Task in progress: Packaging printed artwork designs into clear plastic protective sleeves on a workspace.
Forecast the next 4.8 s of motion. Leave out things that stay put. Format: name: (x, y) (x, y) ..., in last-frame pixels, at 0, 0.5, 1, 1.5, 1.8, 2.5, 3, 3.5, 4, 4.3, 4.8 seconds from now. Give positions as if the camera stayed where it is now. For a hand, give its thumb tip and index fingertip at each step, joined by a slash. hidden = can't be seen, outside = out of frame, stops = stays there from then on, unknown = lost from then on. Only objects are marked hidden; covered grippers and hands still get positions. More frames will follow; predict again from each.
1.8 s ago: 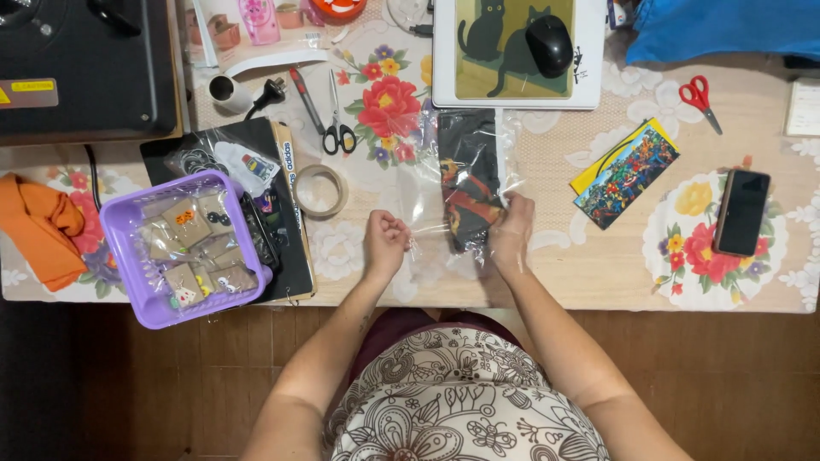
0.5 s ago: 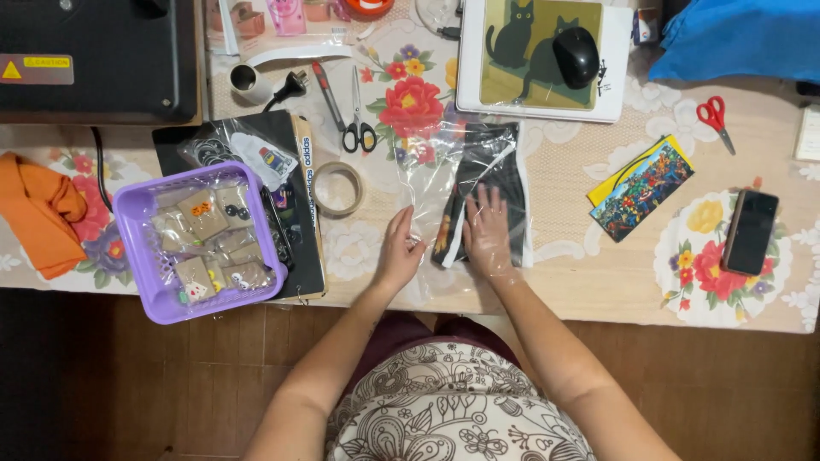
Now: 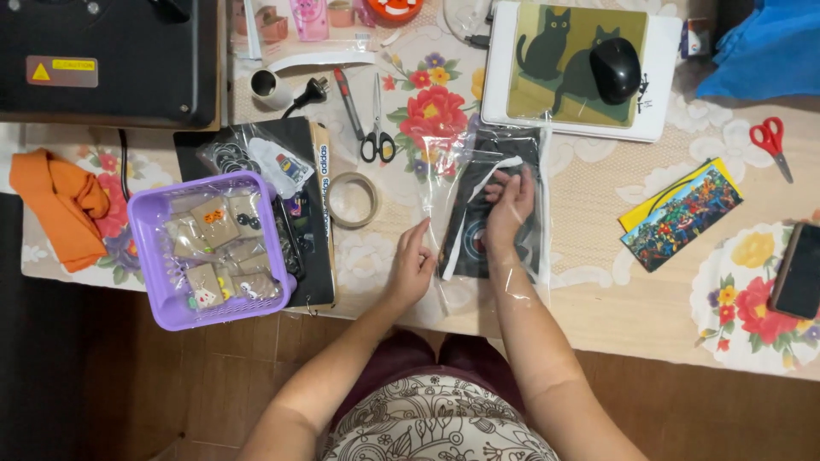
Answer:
black printed fabric with white edges: (497, 205) (484, 205) (487, 196) (497, 201) (505, 210) (491, 212) (483, 206) (488, 210) (482, 207) stops
clear plastic sleeve: (487, 211) (481, 211) (485, 203) (496, 207) (504, 215) (490, 219) (481, 215) (487, 220) (482, 219) (484, 215) (481, 212)
left hand: (432, 257)/(427, 220) (428, 256)/(437, 222) (513, 204)/(525, 180) (555, 269)/(555, 232) (450, 248)/(433, 229) (418, 256)/(414, 252) (414, 289)/(407, 281) (469, 298)/(464, 252) (450, 256)/(439, 228) (464, 268)/(439, 240) (475, 217)/(470, 187)
right hand: (516, 177)/(520, 168) (482, 168)/(489, 155) (428, 186)/(426, 176) (438, 178)/(448, 144) (441, 183)/(444, 155) (430, 257)/(426, 249) (422, 242)/(417, 221) (473, 250)/(466, 234) (478, 243)/(499, 220) (474, 215)/(493, 190) (491, 181)/(506, 160)

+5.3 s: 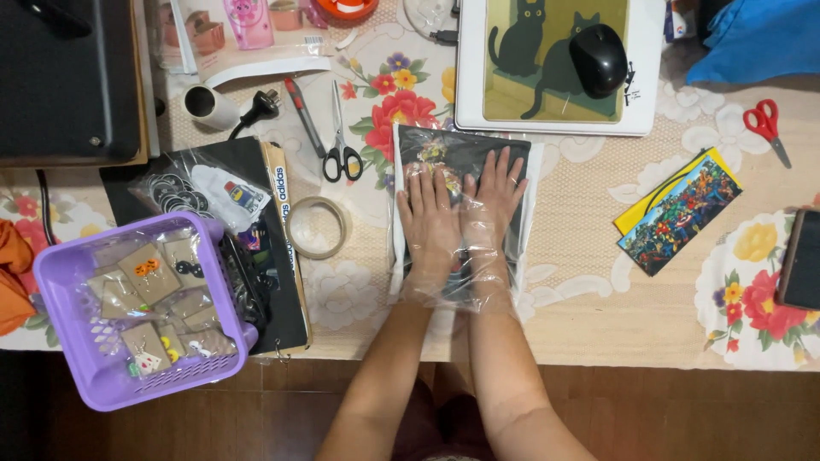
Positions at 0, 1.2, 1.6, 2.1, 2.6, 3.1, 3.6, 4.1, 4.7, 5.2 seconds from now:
black printed fabric with white edges: (463, 215) (464, 233) (467, 239) (459, 243) (453, 245) stops
clear plastic sleeve: (463, 220) (464, 241) (466, 249) (458, 255) (451, 262) (457, 273) (463, 280) (457, 269) (449, 260) (456, 260)
left hand: (456, 205)/(438, 174) (455, 332)/(454, 284) (464, 328)/(448, 281) (454, 356)/(437, 303) (411, 375)/(413, 365) (407, 365)/(398, 321) (457, 304)/(430, 257) (460, 322)/(445, 293) (443, 260)/(432, 225) (446, 217)/(416, 171)
right hand: (464, 176)/(492, 153) (448, 193)/(498, 168) (449, 251)/(497, 223) (461, 356)/(487, 325) (488, 369)/(480, 346) (500, 386)/(496, 342) (471, 301)/(481, 261) (386, 322)/(365, 292) (464, 213)/(483, 174) (483, 216)/(511, 178)

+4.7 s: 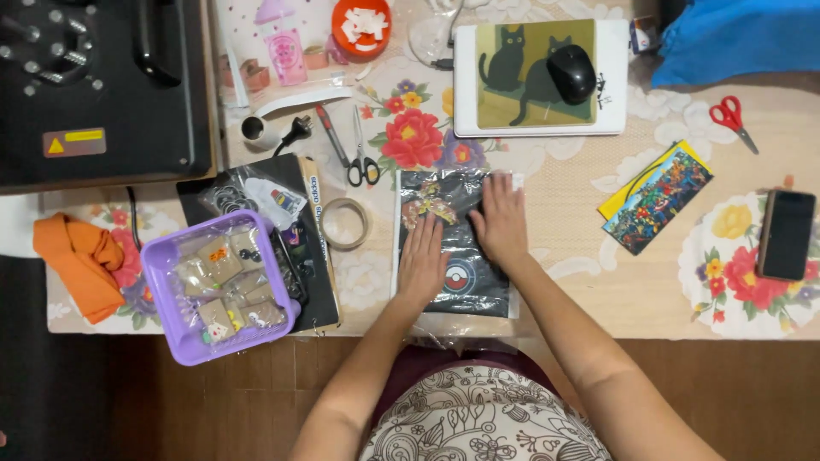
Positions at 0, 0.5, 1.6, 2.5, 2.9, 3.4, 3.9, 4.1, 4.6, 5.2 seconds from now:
black printed fabric with white edges: (456, 242) (462, 243) (468, 204) (466, 220) stops
clear plastic sleeve: (456, 251) (463, 251) (469, 216) (466, 232) (465, 236) (467, 233) (470, 229) (470, 226) stops
left hand: (451, 250)/(441, 222) (452, 216)/(426, 179) (418, 274)/(408, 265) (408, 300)/(412, 289) (401, 305)/(409, 296) (408, 297)/(413, 292) (408, 284)/(408, 282) (410, 282)/(408, 281) (431, 279)/(430, 276) (477, 288)/(485, 258)
right hand: (467, 211)/(481, 178) (483, 213)/(506, 181) (522, 283)/(530, 264) (520, 307)/(521, 298) (522, 310)/(521, 304) (525, 301)/(521, 297) (527, 293)/(527, 287) (528, 287)/(527, 285) (521, 278)/(531, 283) (472, 286)/(483, 252)

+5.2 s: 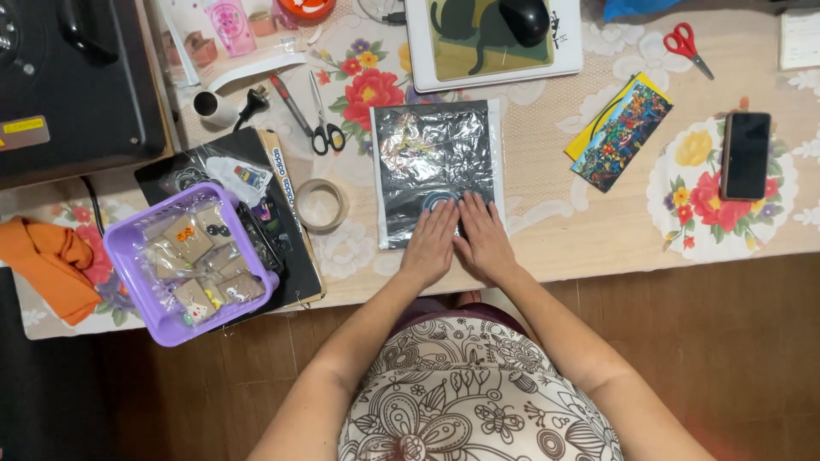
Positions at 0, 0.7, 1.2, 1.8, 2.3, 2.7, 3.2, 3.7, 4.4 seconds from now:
black printed fabric with white edges: (438, 173) (435, 176) (436, 173) (441, 182) (449, 193) stops
clear plastic sleeve: (438, 173) (435, 176) (435, 174) (438, 184) (449, 192) stops
left hand: (455, 239)/(459, 208) (397, 258)/(391, 223) (388, 249)/(389, 215) (374, 213)/(374, 211) (387, 135)/(387, 159) (393, 148)/(394, 146) (408, 159)/(403, 146) (399, 147)/(395, 143) (415, 154)/(413, 160)
right hand: (449, 237)/(456, 202) (470, 255)/(473, 227) (486, 239)/(478, 224) (522, 199)/(519, 184) (504, 123)/(508, 120) (420, 130)/(416, 99) (407, 125)/(400, 120) (420, 143)/(418, 142) (431, 155)/(427, 155)

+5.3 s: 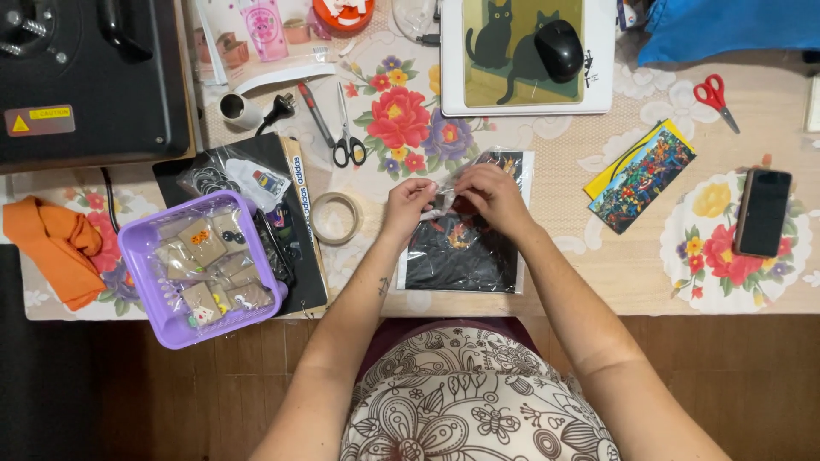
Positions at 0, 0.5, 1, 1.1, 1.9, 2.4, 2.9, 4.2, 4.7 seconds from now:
left hand: (434, 185)/(435, 182) (431, 184)/(437, 183) (431, 189)/(427, 182) (437, 195)/(428, 182) (434, 194)/(429, 183) (435, 197)/(428, 178) (420, 164)/(395, 154) (418, 172)/(400, 156) (415, 173)/(395, 152)
right hand: (458, 192)/(455, 192) (459, 191)/(456, 192) (458, 189)/(458, 190) (458, 189)/(457, 190) (453, 188)/(454, 189) (444, 180)/(442, 176) (499, 172)/(524, 147) (520, 172)/(525, 167) (524, 171)/(535, 161)

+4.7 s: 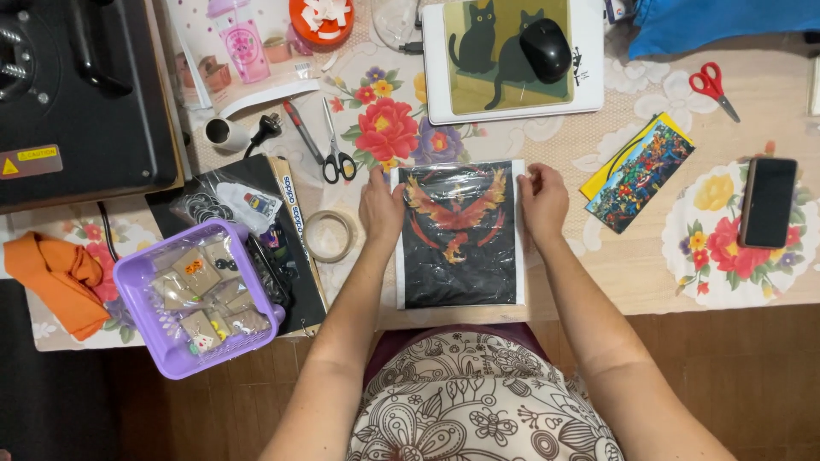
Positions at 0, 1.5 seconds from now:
black printed fabric with white edges: (459, 234) (462, 257)
clear plastic sleeve: (459, 234) (462, 257)
left hand: (406, 187)/(385, 168) (407, 221)/(400, 212)
right hand: (518, 178)/(528, 167) (521, 195)/(528, 180)

